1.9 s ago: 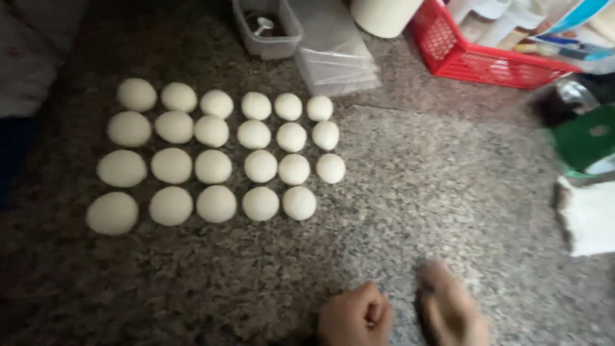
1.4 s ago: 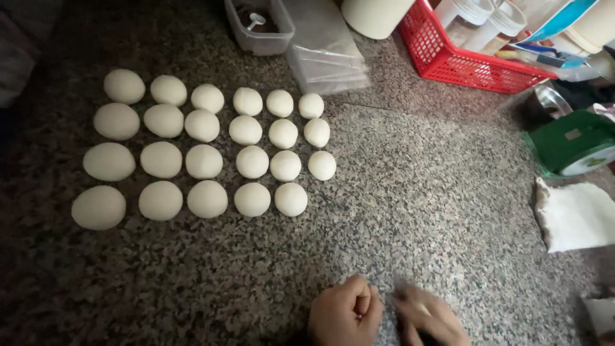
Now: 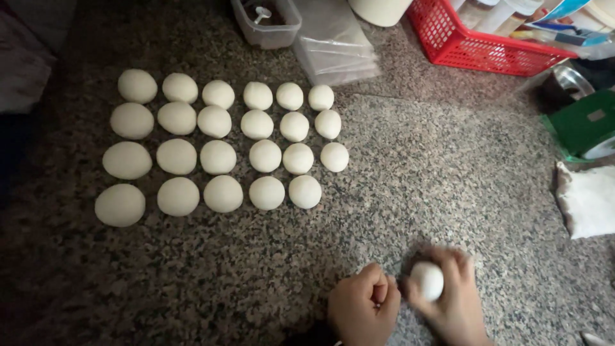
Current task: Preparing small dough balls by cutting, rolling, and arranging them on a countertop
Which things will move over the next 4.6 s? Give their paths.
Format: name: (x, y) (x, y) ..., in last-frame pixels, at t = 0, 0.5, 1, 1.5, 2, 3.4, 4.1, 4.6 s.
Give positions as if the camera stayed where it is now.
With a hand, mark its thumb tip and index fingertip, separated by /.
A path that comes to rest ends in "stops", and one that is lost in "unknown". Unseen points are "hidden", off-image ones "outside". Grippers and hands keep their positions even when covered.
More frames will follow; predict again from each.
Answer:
small white dough ball: (427, 281) (404, 280) (339, 187) stops
left hand: (389, 277)/(374, 300) (386, 278)/(372, 302) (367, 267)/(358, 303) (359, 263)/(346, 291) (325, 282)/(320, 296) (206, 311)/(169, 294) (203, 317)/(162, 301) (207, 315)/(169, 298)
right hand: (403, 283)/(420, 249) (395, 301)/(420, 267) (356, 254)/(385, 206) (450, 326)/(450, 302) (444, 320)/(445, 299) (457, 319)/(454, 294) (525, 235)/(565, 232) (522, 292)/(516, 259)

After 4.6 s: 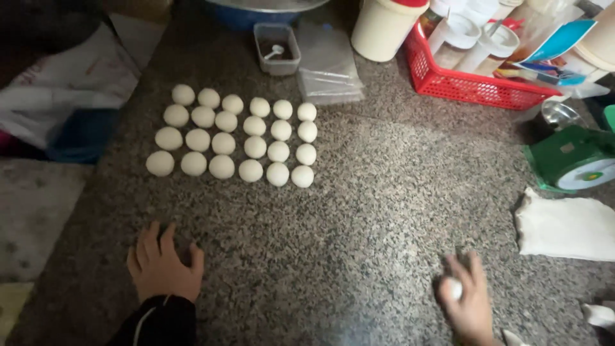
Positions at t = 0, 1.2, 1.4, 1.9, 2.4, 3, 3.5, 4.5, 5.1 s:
small white dough ball: (454, 288) (430, 283) (426, 283) (428, 277) (421, 263) (398, 232) (368, 188) (338, 121) (338, 121)
right hand: (440, 281)/(446, 257) (396, 251)/(402, 242) (409, 276)/(415, 266) (406, 276)/(428, 258) (402, 261)/(416, 247) (381, 230)/(400, 209) (369, 207)/(385, 185) (445, 224)/(472, 208) (427, 222)/(450, 208)

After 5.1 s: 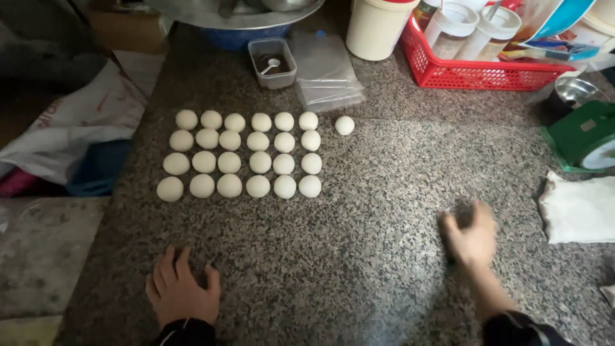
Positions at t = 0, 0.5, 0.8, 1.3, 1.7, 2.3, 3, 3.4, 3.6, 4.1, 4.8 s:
small white dough piece: hidden hidden (441, 276) (415, 267) (421, 265) (418, 293) (415, 281) (404, 279) (403, 279) (400, 281) (395, 284)
right hand: (447, 219)/(471, 201) (420, 224)/(433, 203) (428, 277)/(430, 258) (411, 270)/(427, 250) (413, 271)/(444, 248) (436, 290)/(440, 272) (409, 273)/(405, 250) (401, 271)/(403, 245) (377, 244)/(372, 225) (376, 251)/(371, 240) (391, 285)/(392, 264)

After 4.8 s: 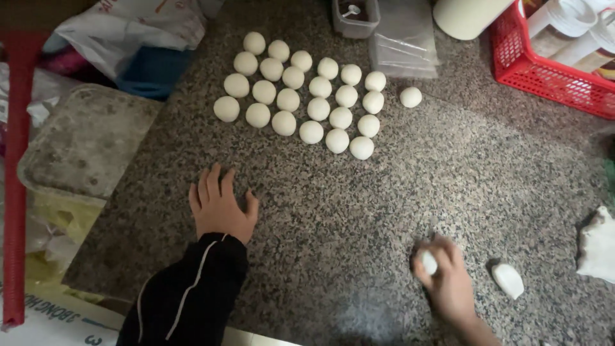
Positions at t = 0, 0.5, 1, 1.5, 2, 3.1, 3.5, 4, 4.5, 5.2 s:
small white dough piece: (427, 261) (427, 256) (433, 260) (428, 242) (416, 230) (382, 234) (387, 233) (423, 104) (403, 117) (408, 119)
right hand: (411, 263)/(417, 245) (410, 261)/(418, 237) (418, 259)/(421, 238) (412, 238)/(419, 222) (399, 228)/(421, 207) (370, 246)/(410, 208) (376, 243)/(418, 207) (408, 109)/(453, 97) (391, 127)/(437, 110) (377, 165)/(423, 145)

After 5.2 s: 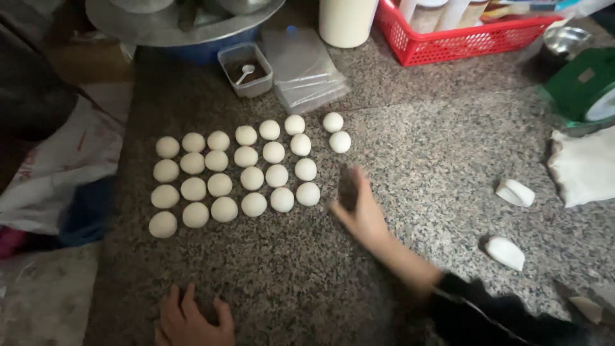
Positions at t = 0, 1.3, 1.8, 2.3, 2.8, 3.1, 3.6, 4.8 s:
small white dough piece: (504, 253) (457, 251) (428, 223) (419, 227) (411, 230) (407, 232) (384, 222) (345, 167)
right hand: (331, 201)/(363, 162) (438, 247)/(436, 221) (408, 228)/(412, 200) (394, 213)/(397, 192) (378, 217)/(374, 207) (387, 237)/(404, 212) (369, 224)/(380, 202) (448, 213)/(452, 197)

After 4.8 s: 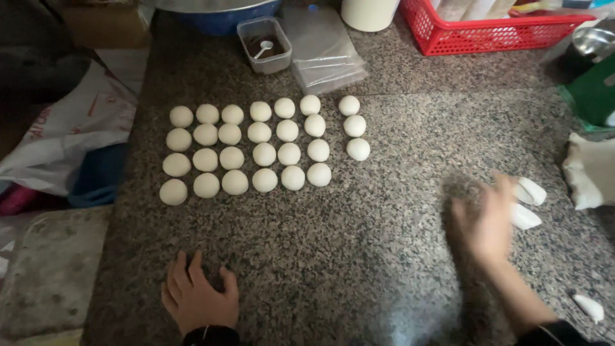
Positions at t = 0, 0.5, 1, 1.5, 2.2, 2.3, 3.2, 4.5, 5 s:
folded white dough piece: (529, 191) (529, 191) (529, 191) (529, 191) (529, 191) (529, 191) (529, 191) (529, 191) (521, 215)
small white dough piece: (524, 217) (485, 240) (457, 270) (460, 250) (425, 255) (421, 256) (396, 230) (361, 173) (361, 173)
right hand: (456, 201)/(463, 186) (479, 234)/(490, 217) (445, 271)/(440, 242) (447, 248)/(444, 228) (413, 217)/(411, 210) (408, 250)/(406, 246) (390, 226)/(394, 212) (428, 189)/(440, 168) (526, 210)/(519, 202)

